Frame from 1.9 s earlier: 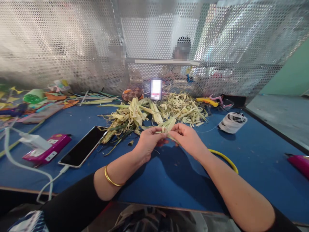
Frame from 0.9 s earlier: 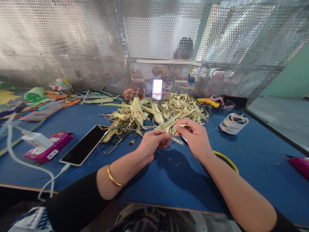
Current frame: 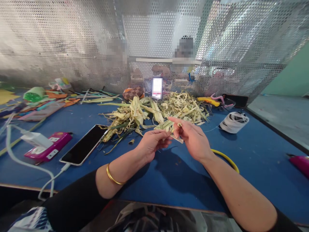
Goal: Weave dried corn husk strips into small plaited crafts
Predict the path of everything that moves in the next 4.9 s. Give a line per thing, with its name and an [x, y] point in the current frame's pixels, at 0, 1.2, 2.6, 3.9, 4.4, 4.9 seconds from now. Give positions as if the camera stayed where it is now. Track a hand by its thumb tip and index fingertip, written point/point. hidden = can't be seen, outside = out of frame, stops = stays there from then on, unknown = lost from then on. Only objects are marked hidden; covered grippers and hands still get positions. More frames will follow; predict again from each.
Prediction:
small plait of corn husk strips: [173, 134] [170, 131] [175, 144] [173, 144] [176, 143] [175, 146]
left hand: [172, 134]/[170, 135] [170, 135]/[171, 132] [174, 149]/[175, 151] [169, 144]/[171, 148] [175, 144]/[177, 147] [183, 145]/[174, 151]
right hand: [181, 122]/[169, 119] [173, 130]/[174, 134] [173, 136]/[174, 140] [171, 137]/[174, 138] [177, 128]/[179, 131] [174, 129]/[174, 132]

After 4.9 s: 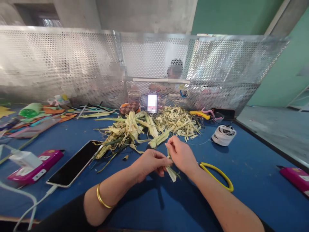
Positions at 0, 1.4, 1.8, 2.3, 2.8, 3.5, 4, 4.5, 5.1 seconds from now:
small plait of corn husk strips: [169, 161] [157, 151] [160, 147] [160, 140] [167, 142] [166, 143] [169, 150] [171, 154] [163, 142]
left hand: [176, 161]/[168, 167] [163, 144]/[160, 150] [166, 140]/[163, 145] [169, 132]/[165, 138] [169, 136]/[165, 143] [170, 136]/[168, 145] [175, 150]/[171, 156] [177, 155]/[173, 163] [166, 142]/[167, 140]
right hand: [168, 144]/[168, 147] [158, 161]/[154, 162] [163, 159]/[154, 159] [166, 150]/[160, 146] [170, 143]/[169, 146] [174, 134]/[173, 142] [174, 136]/[174, 141] [170, 140]/[171, 145] [160, 150]/[162, 158]

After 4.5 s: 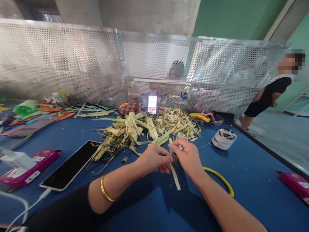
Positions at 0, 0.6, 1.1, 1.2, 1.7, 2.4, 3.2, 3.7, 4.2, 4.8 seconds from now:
small plait of corn husk strips: [171, 157] [163, 144] [163, 145] [163, 145] [161, 141] [170, 151] [163, 148] [168, 145] stops
left hand: [178, 159]/[174, 167] [167, 144]/[167, 142] [168, 144]/[165, 141] [167, 145]/[164, 141] [162, 138]/[164, 139] [175, 148]/[173, 154] [166, 142]/[165, 143] [170, 146]/[170, 145] [170, 144]/[172, 148] [165, 139]/[170, 147]
right hand: [171, 143]/[172, 148] [161, 153]/[162, 161] [164, 155]/[168, 162] [164, 156]/[168, 163] [169, 144]/[172, 146] [173, 139]/[173, 146] [167, 148]/[169, 157] [168, 147]/[165, 151] [175, 141]/[171, 141] [181, 135]/[179, 140]

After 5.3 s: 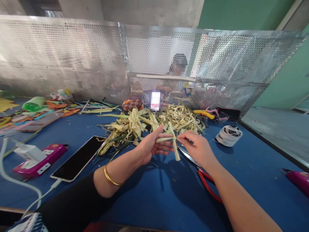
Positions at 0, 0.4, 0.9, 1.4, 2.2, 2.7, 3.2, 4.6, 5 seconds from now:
small plait of corn husk strips: [174, 139] [171, 139] [173, 142] [175, 149] [170, 145] [170, 143] [169, 140] [172, 142] [169, 140]
left hand: [163, 125]/[174, 138] [172, 138]/[175, 142] [173, 139]/[174, 145] [179, 145]/[178, 152] [171, 143]/[174, 148] [171, 140]/[174, 143] [172, 142]/[174, 139] [171, 142]/[173, 139] [168, 139]/[169, 137]
right hand: [179, 139]/[177, 142] [186, 132]/[182, 130] [175, 142]/[173, 146] [189, 130]/[185, 130] [179, 141]/[174, 143] [173, 144]/[171, 147] [165, 152]/[161, 152] [176, 141]/[176, 138] [174, 143]/[169, 144]

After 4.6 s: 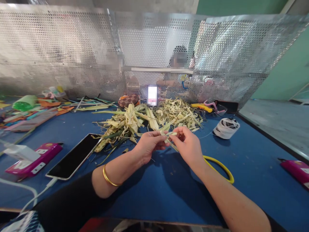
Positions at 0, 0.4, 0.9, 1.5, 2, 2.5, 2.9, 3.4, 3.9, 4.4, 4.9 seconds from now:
small plait of corn husk strips: [168, 137] [165, 135] [170, 137] [165, 135] [169, 136] [167, 137] [168, 138] [168, 139] [168, 140] [167, 146] [173, 150]
left hand: [167, 137]/[169, 133] [164, 134]/[165, 132] [173, 138]/[174, 140] [168, 133]/[160, 132] [167, 134]/[163, 133] [170, 136]/[163, 134] [169, 137]/[164, 136] [170, 139]/[164, 138] [168, 143]/[166, 140] [168, 150]/[168, 143] [178, 154]/[175, 157]
right hand: [173, 135]/[172, 132] [170, 138]/[165, 139] [172, 134]/[174, 139] [170, 135]/[170, 134] [174, 133]/[173, 132] [170, 133]/[171, 134] [170, 134]/[169, 135] [169, 136]/[169, 140] [169, 137]/[169, 138] [167, 140]/[170, 146] [171, 133]/[172, 139]

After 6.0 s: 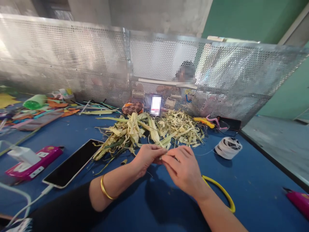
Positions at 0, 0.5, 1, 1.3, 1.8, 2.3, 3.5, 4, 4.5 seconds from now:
small plait of corn husk strips: [165, 153] [165, 152] [165, 148] [168, 150] [170, 156] [170, 160] [173, 160] [166, 148] [166, 150]
left hand: [170, 150]/[167, 155] [171, 151]/[167, 154] [169, 145]/[167, 147] [172, 149]/[167, 150] [174, 152]/[169, 160] [175, 162]/[171, 162] [178, 161]/[172, 165] [172, 149]/[168, 145] [170, 151]/[165, 147]
right hand: [168, 159]/[162, 157] [167, 159]/[163, 161] [175, 149]/[174, 150] [168, 154]/[173, 166] [171, 150]/[173, 155] [173, 150]/[173, 155] [173, 149]/[176, 158] [165, 156]/[169, 164] [165, 159]/[171, 171]

